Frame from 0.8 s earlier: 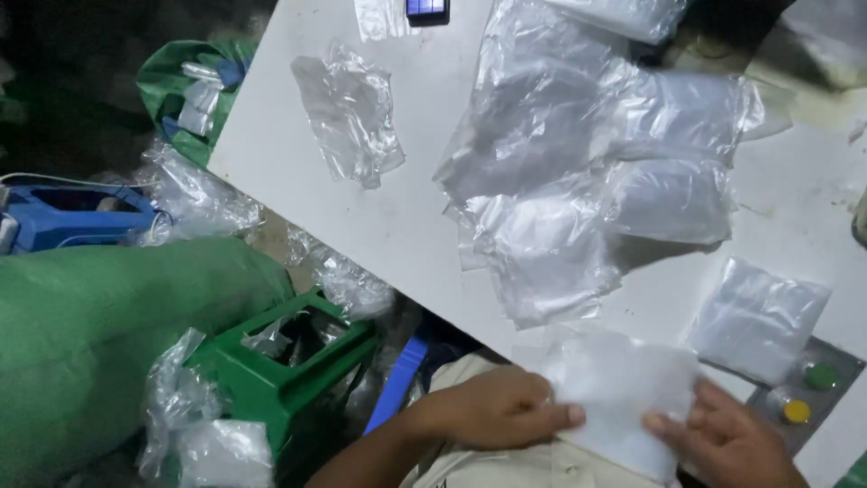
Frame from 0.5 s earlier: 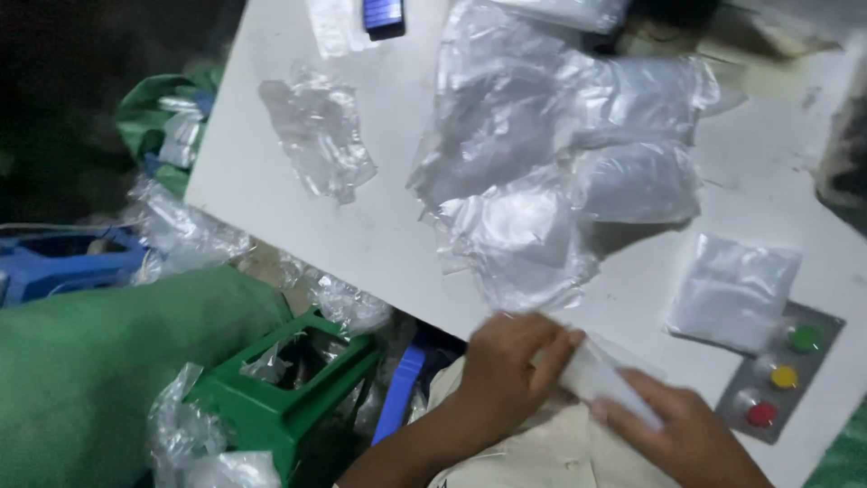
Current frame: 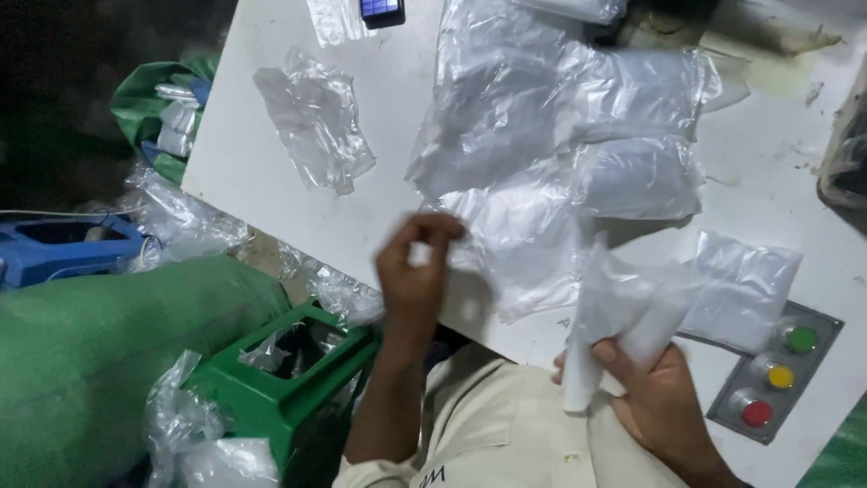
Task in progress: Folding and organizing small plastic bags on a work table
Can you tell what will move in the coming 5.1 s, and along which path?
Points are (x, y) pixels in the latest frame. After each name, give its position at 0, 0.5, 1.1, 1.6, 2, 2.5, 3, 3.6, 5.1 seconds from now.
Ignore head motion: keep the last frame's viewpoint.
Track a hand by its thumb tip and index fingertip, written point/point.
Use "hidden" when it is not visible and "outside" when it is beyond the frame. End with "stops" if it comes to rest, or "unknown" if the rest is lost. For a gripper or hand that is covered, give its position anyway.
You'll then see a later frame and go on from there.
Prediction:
folded stack of plastic bags: (626, 319) (644, 304) (622, 315) (585, 325) (579, 265) (789, 155) (780, 149) stops
wrapped pack of plastic bags: (634, 178) (634, 178) (634, 178) (634, 178) (634, 178) (634, 178) (626, 241) (608, 286) (725, 203)
loose stack of plastic bags: (522, 247) (522, 247) (522, 247) (522, 247) (522, 247) (522, 247) (522, 247) (522, 247) (607, 342)
clear plastic wrapper bag: hidden (313, 112) (580, 260) (563, 245) (582, 255) hidden hidden hidden hidden
left hand: (461, 232)/(462, 236) (336, 150)/(324, 151) (535, 264)/(538, 285) (612, 300)/(602, 290) (675, 349)/(670, 332) (573, 198)/(550, 170) (597, 255)/(575, 201) (606, 297)/(590, 267) (551, 349)/(572, 319)
right hand: (594, 348)/(580, 327) (606, 329)/(618, 309) (589, 321)/(609, 291) (608, 305)/(609, 268) (620, 358)/(615, 356) (758, 183)/(763, 179) (658, 276)/(687, 249) (641, 310)/(655, 293) (603, 363)/(596, 302)

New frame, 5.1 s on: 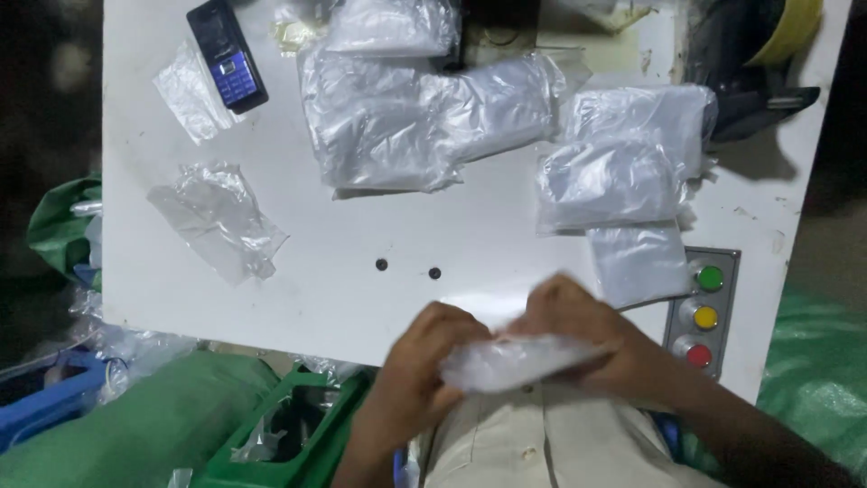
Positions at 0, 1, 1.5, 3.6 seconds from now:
loose stack of plastic bags: (518, 362) (532, 311) (503, 328) (622, 206)
crumpled clear plastic bag: (219, 220) (219, 220) (212, 202) hidden
left hand: (481, 376)/(492, 342) (465, 304)/(464, 273) (248, 234)/(239, 237) (556, 241)/(547, 218)
right hand: (535, 371)/(513, 315) (508, 333)/(504, 322) (507, 340)/(512, 324) (613, 241)/(608, 207)

